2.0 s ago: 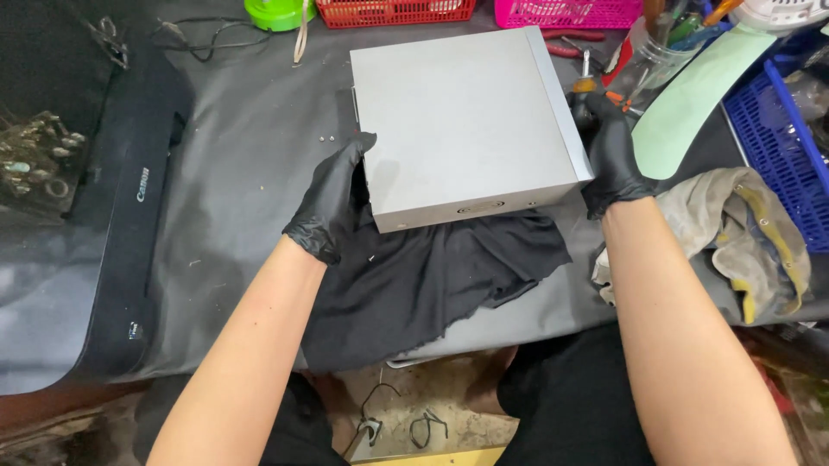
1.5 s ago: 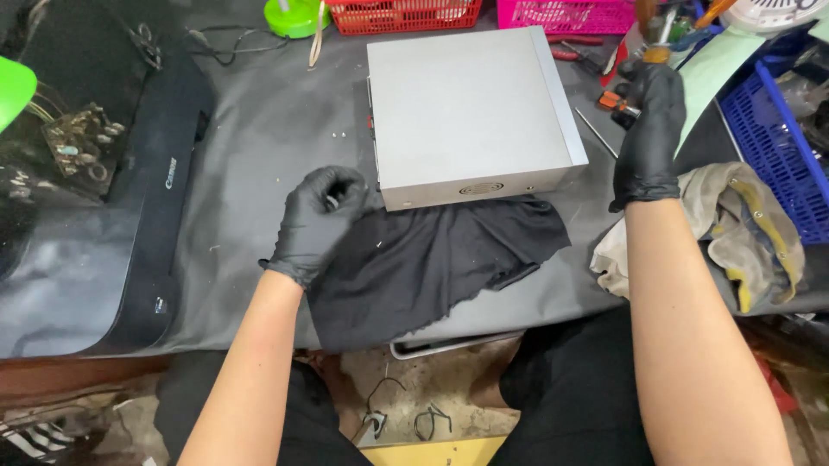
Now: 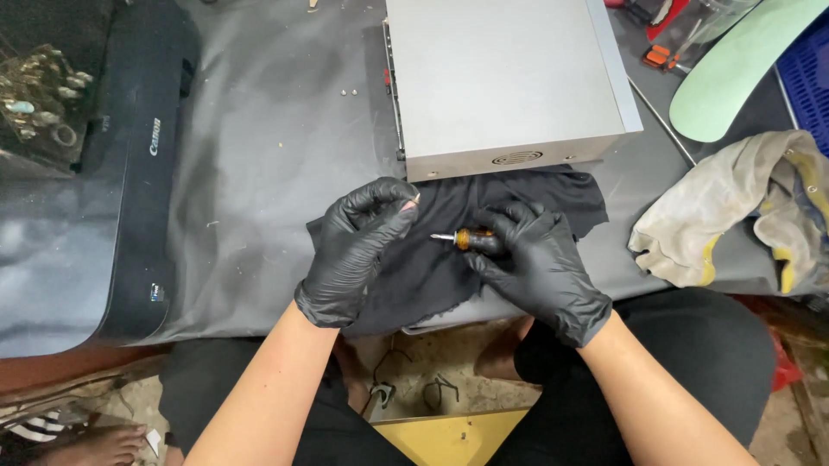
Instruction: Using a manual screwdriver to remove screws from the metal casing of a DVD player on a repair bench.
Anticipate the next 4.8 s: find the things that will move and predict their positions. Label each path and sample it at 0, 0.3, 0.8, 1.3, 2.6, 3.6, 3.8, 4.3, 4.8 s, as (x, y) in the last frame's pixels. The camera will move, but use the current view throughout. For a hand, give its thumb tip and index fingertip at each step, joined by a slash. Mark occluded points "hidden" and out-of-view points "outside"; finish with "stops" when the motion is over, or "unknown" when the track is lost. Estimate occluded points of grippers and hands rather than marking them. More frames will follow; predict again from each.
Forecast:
stubby amber and black screwdriver: (471, 241) (475, 242) (481, 243) (473, 244) (451, 226) (451, 224) (451, 223) (454, 226) (461, 225)
small silver screw: (416, 198) (455, 217) (469, 226) (463, 229) hidden hidden hidden (429, 181) (429, 181)
left hand: (423, 202)/(415, 195) (460, 223)/(453, 214) (470, 230)/(468, 225) (455, 236)/(460, 233) (400, 155)/(392, 127) (407, 157)/(393, 126) (405, 156)/(393, 126) (404, 159)/(393, 127) (416, 174)/(401, 167)
right hand: (470, 257)/(472, 218) (467, 237)/(471, 219) (473, 237)/(477, 226) (469, 234)/(467, 224) (436, 183)/(438, 177) (441, 178)/(447, 180) (442, 181)/(448, 181) (453, 171)/(453, 178) (480, 206)/(474, 201)

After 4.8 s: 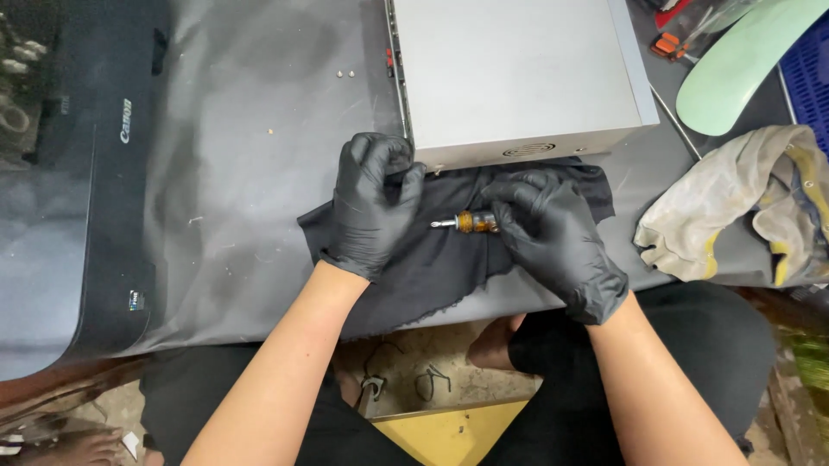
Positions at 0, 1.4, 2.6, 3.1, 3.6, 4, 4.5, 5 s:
stubby amber and black screwdriver: (473, 223) (463, 226) (477, 228) (483, 229) (478, 229) (466, 224) (450, 221) (449, 221)
small silver screw: (437, 171) hidden (443, 185) (442, 189) (442, 192) (447, 170) hidden hidden
left hand: (422, 167)/(407, 159) (410, 200)/(408, 190) (443, 190)/(442, 178) (443, 188)/(438, 179) (451, 197)/(443, 187) (408, 141)/(407, 98) (405, 148)/(408, 107) (408, 151)/(405, 107)
right hand: (494, 203)/(488, 197) (436, 185)/(445, 177) (450, 198)/(446, 183) (452, 200)/(451, 192) (455, 199)/(455, 202) (454, 177)/(454, 170) (441, 172)/(439, 173) (442, 173)/(443, 174)

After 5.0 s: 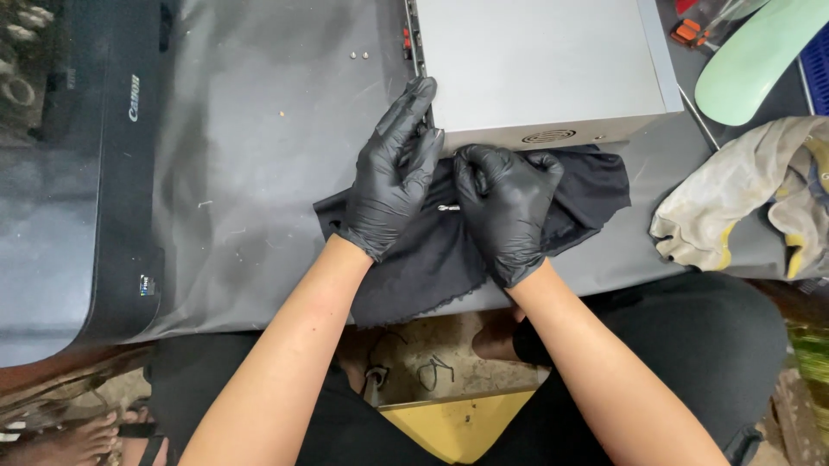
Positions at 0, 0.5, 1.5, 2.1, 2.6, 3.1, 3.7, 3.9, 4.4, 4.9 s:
stubby amber and black screwdriver: (469, 208) (469, 209) (473, 207) (479, 207) (480, 207) (486, 212) (556, 185) (519, 189) (503, 184) (499, 185)
left hand: (432, 134)/(431, 88) (434, 135)/(432, 88) (440, 141)/(434, 93) (447, 148)/(443, 98) (453, 150)/(445, 94) (457, 153)/(444, 89) (463, 148)/(447, 90) stops
right hand: (463, 159)/(464, 160) (465, 159)/(461, 158) (476, 156)/(469, 159) (473, 158)/(475, 164) (470, 156)/(478, 158) (505, 236)/(490, 200) (554, 204)/(561, 169) (521, 211)/(530, 182) (508, 203)/(515, 176) (502, 207)/(512, 177)

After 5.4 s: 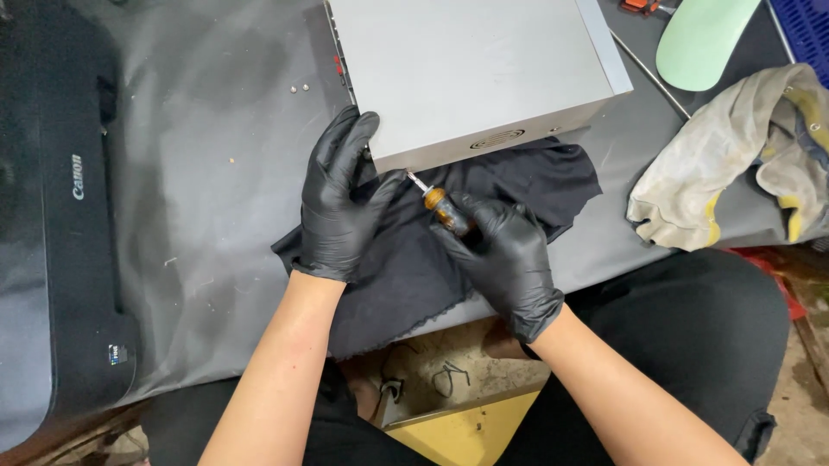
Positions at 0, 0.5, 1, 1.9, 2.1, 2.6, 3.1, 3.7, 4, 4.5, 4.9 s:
stubby amber and black screwdriver: (442, 207) (440, 208) (434, 212) (431, 215) (429, 216) (432, 213) (430, 213) (429, 214) (432, 212) (429, 211) (425, 216)
left hand: (404, 168)/(372, 117) (397, 169)/(368, 114) (395, 169)/(368, 116) (400, 170)/(373, 118) (397, 170)/(370, 119) (400, 170)/(373, 120) (400, 170)/(373, 121) (397, 174)/(373, 121) (391, 173)/(356, 120) (431, 218)/(435, 242) (428, 215)/(431, 234)
right hand: (436, 229)/(452, 202) (433, 228)/(452, 207) (428, 231)/(445, 212) (416, 238)/(440, 213) (428, 249)/(450, 215) (440, 231)/(451, 220) (440, 235)/(451, 220) (432, 243)/(450, 229) (444, 233)/(459, 210) (446, 228)/(458, 215) (423, 245)/(439, 220)

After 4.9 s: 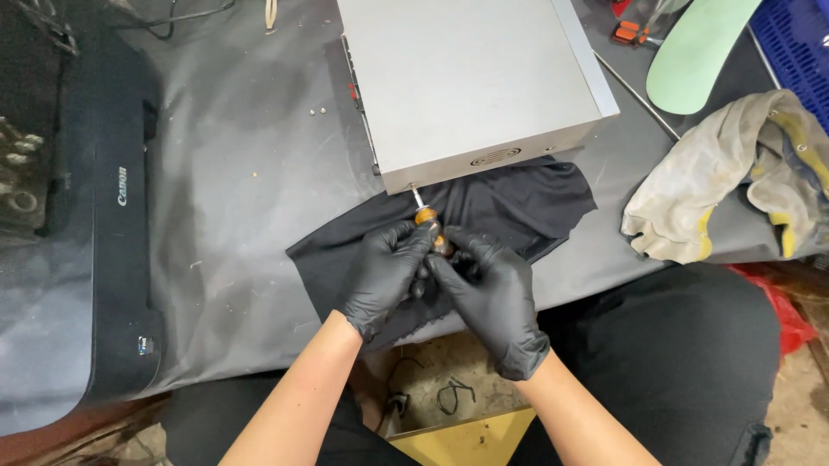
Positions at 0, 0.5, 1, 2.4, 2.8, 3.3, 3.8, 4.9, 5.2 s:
left hand: (434, 224)/(436, 243) (424, 220)/(428, 251) (424, 221)/(430, 242) (429, 216)/(429, 231) (420, 217)/(421, 233) (422, 219)/(428, 237) (430, 216)/(427, 236) (427, 223)/(425, 241) (424, 228)/(424, 246)
right hand: (428, 251)/(444, 228) (431, 244)/(438, 231) (431, 249)/(439, 229) (429, 258)/(437, 223) (420, 253)/(433, 226) (427, 265)/(435, 222) (434, 262)/(445, 231) (430, 270)/(435, 235) (423, 256)/(428, 232)

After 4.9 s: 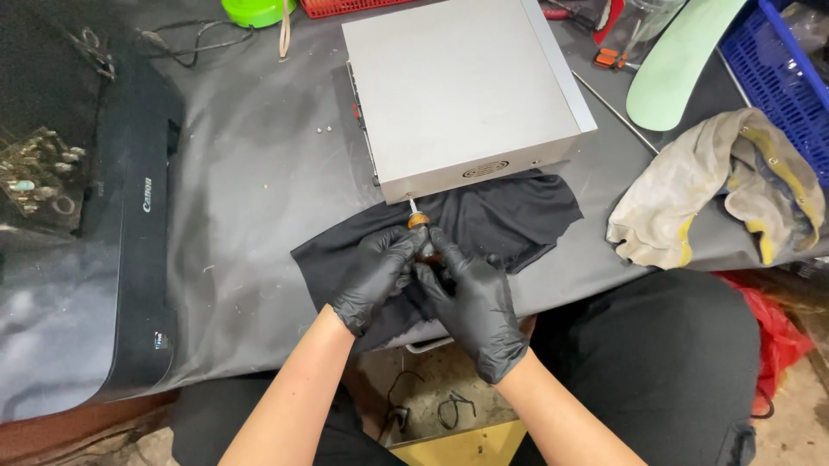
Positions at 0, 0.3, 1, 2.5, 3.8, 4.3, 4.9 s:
left hand: (424, 230)/(422, 247) (421, 234)/(422, 251) (428, 225)/(429, 248) (432, 229)/(431, 248) (386, 208)/(391, 215) (388, 180)/(387, 150) (390, 182)/(390, 152)
right hand: (427, 272)/(431, 240) (419, 258)/(425, 236) (422, 293)/(433, 245) (428, 265)/(434, 243) (434, 254)/(442, 235) (429, 260)/(432, 234) (418, 261)/(412, 243)

